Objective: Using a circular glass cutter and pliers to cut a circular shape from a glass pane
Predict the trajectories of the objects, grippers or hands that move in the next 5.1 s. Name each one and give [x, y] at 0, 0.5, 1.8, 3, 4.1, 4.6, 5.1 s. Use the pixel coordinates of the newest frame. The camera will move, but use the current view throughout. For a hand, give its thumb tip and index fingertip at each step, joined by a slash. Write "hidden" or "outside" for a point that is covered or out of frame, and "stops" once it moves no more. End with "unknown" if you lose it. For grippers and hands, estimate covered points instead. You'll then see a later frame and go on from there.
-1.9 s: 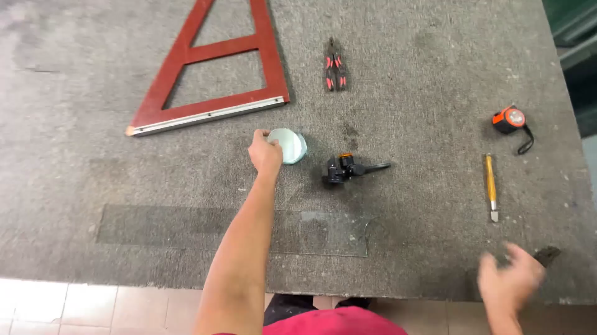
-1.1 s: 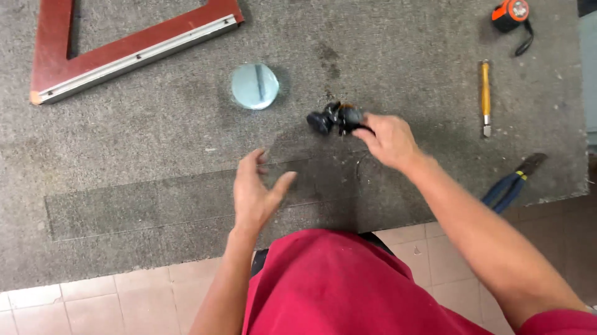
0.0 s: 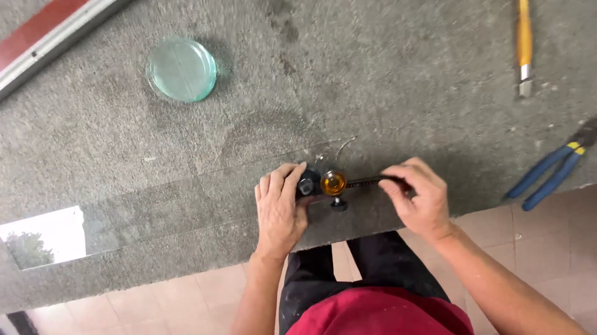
black circular glass cutter with amber cap: [330, 184] [331, 186] [319, 187] [322, 189] [378, 181] [373, 197] [333, 185]
left hand: [313, 199]/[303, 166] [311, 187]/[299, 167] [314, 195]/[298, 165] [313, 195]/[300, 167] [256, 203]/[196, 177] [243, 209]/[167, 189] [242, 203]/[171, 190]
right hand: [380, 179]/[382, 174] [397, 170]/[393, 168] [315, 205]/[318, 189] [296, 165]/[317, 178] [417, 177]/[424, 172] [405, 213]/[420, 224] [290, 215]/[283, 252]

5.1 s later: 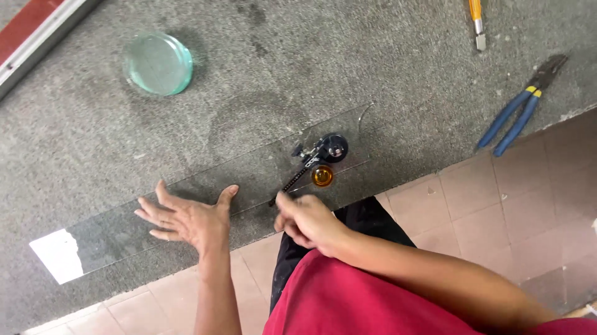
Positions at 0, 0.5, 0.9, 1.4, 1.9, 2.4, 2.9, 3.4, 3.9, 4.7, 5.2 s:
black circular glass cutter with amber cap: [317, 160] [309, 179] [320, 139] [360, 151] [344, 160] [349, 167] [235, 94] [223, 107] stops
yellow pen-style glass cutter: [477, 13] [477, 13] [477, 13] [477, 13] [477, 13] [477, 13] [454, 15] [362, 171] [375, 196] [344, 209] [331, 218]
left hand: [233, 191]/[162, 184] [230, 197]/[154, 192] [235, 188]/[153, 191] [233, 197]/[162, 187] [345, 176]/[321, 137] [342, 174]/[334, 147] [241, 110]/[225, 105] [201, 160]/[147, 159] [198, 175]/[144, 167] stops
right hand: [280, 193]/[278, 229] [299, 183]/[273, 151] [295, 130]/[302, 79] [375, 158]/[415, 129] [331, 156]/[331, 128] [336, 160]/[346, 138] [459, 30]/[473, 26] [366, 181]/[367, 173] [354, 192]/[343, 195] [323, 199]/[321, 196] [314, 200]/[323, 208]

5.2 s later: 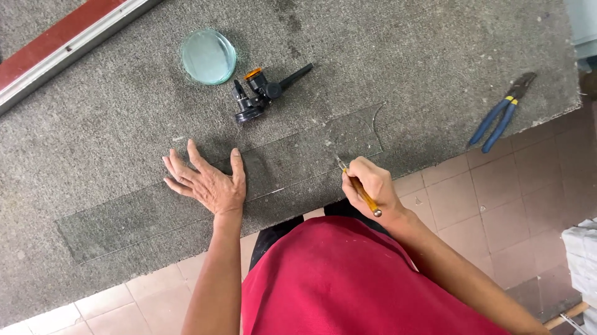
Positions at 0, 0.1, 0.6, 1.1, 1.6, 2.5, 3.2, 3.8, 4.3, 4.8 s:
yellow pen-style glass cutter: [359, 188] [363, 192] [415, 153] [435, 144] [386, 171] [398, 152] [427, 160] [436, 45] stops
blue-handled pliers: [504, 111] [504, 111] [504, 111] [504, 111] [504, 111] [504, 111] [504, 111] [504, 111] [507, 148] [418, 215]
long clear glass strip: [224, 183] [224, 183] [224, 183] [227, 180] [243, 167] [246, 165] [231, 179] [238, 176] stops
round glass disc: hidden hidden hidden hidden hidden hidden [374, 141] [376, 141] [393, 147] [396, 151]
left hand: [234, 151]/[190, 141] [234, 150]/[189, 142] [290, 193]/[293, 196] [288, 165]/[300, 165] [298, 163]/[308, 165] [293, 162]/[304, 162] [374, 152]/[369, 153] [381, 152]/[378, 151] [392, 157]/[386, 161] [393, 163]/[375, 151]
right hand: [344, 173]/[352, 179] [346, 179]/[355, 186] [396, 148]/[390, 146] [415, 132]/[415, 146] [375, 166]/[375, 172] [364, 150]/[370, 166] [397, 171]/[407, 180] [490, 80]/[525, 64] [496, 164]/[494, 163] [418, 232]/[407, 219]

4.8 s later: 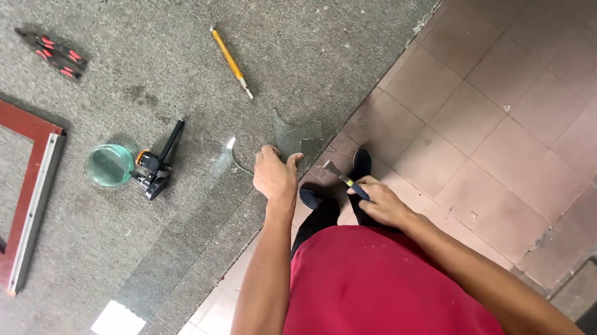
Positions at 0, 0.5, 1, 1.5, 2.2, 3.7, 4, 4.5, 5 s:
blue-handled pliers: [354, 186] [350, 180] [356, 181] [361, 183] [355, 175] [358, 163] [377, 169] [405, 152] [367, 118]
round glass disc: [296, 144] [295, 144] [296, 145] [294, 147] [297, 146] [301, 147] [307, 146] [265, 157] [100, 168]
left hand: [300, 156]/[277, 156] [298, 155]/[275, 157] [300, 155]/[290, 162] [291, 152]/[277, 143] [297, 153]/[271, 145] [299, 144]/[278, 138] [303, 144]/[280, 141] [251, 169]/[250, 177] [83, 188]/[81, 190]
right hand: [361, 203]/[351, 194] [358, 195]/[356, 195] [364, 196]/[360, 199] [371, 198]/[361, 197] [361, 185]/[363, 186] [368, 174]/[365, 176] [382, 179]/[383, 181] [413, 156]/[421, 163] unknown

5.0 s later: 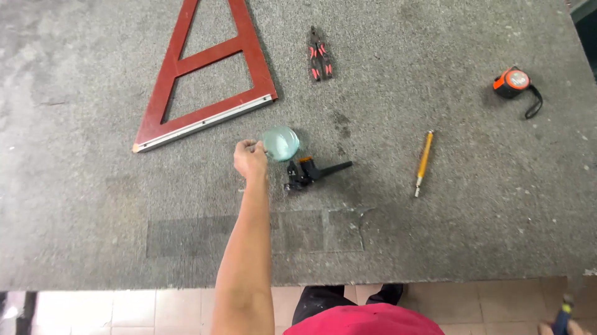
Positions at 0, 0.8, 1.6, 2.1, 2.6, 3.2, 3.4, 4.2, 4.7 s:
black circular glass cutter with amber cap: [308, 173] [308, 173] [308, 174] [353, 239] [354, 236] [357, 238] [355, 239] [355, 231] [340, 231]
yellow pen-style glass cutter: [424, 163] [421, 161] [434, 144] stops
blue-handled pliers: [481, 292] [481, 200] stops
left hand: [257, 146]/[254, 145] [290, 146]/[253, 111] [294, 205]/[284, 209] [341, 251]/[337, 221] [342, 244]/[336, 215] [346, 238]/[336, 220] [347, 240]/[332, 219] [341, 235]/[332, 215] [339, 243]/[329, 219]

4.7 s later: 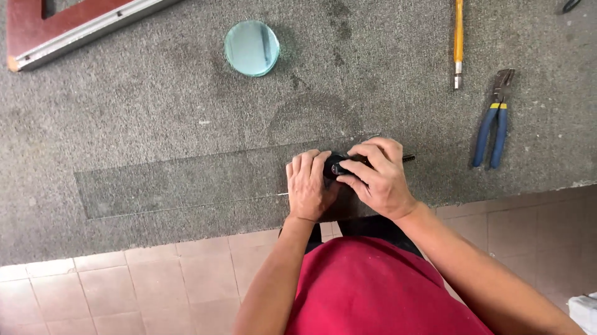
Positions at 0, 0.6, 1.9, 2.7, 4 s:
black circular glass cutter with amber cap: [345, 167] [343, 167] [364, 170] [386, 179] [350, 159]
left hand: [338, 179]/[328, 153] [335, 177]/[331, 149] [233, 172]/[207, 156] [260, 170]/[230, 161] [260, 168]/[222, 162]
right hand: [336, 176]/[342, 163] [333, 174]/[340, 165] [384, 165]/[393, 156] [404, 186]/[417, 189] [327, 145]/[351, 101]

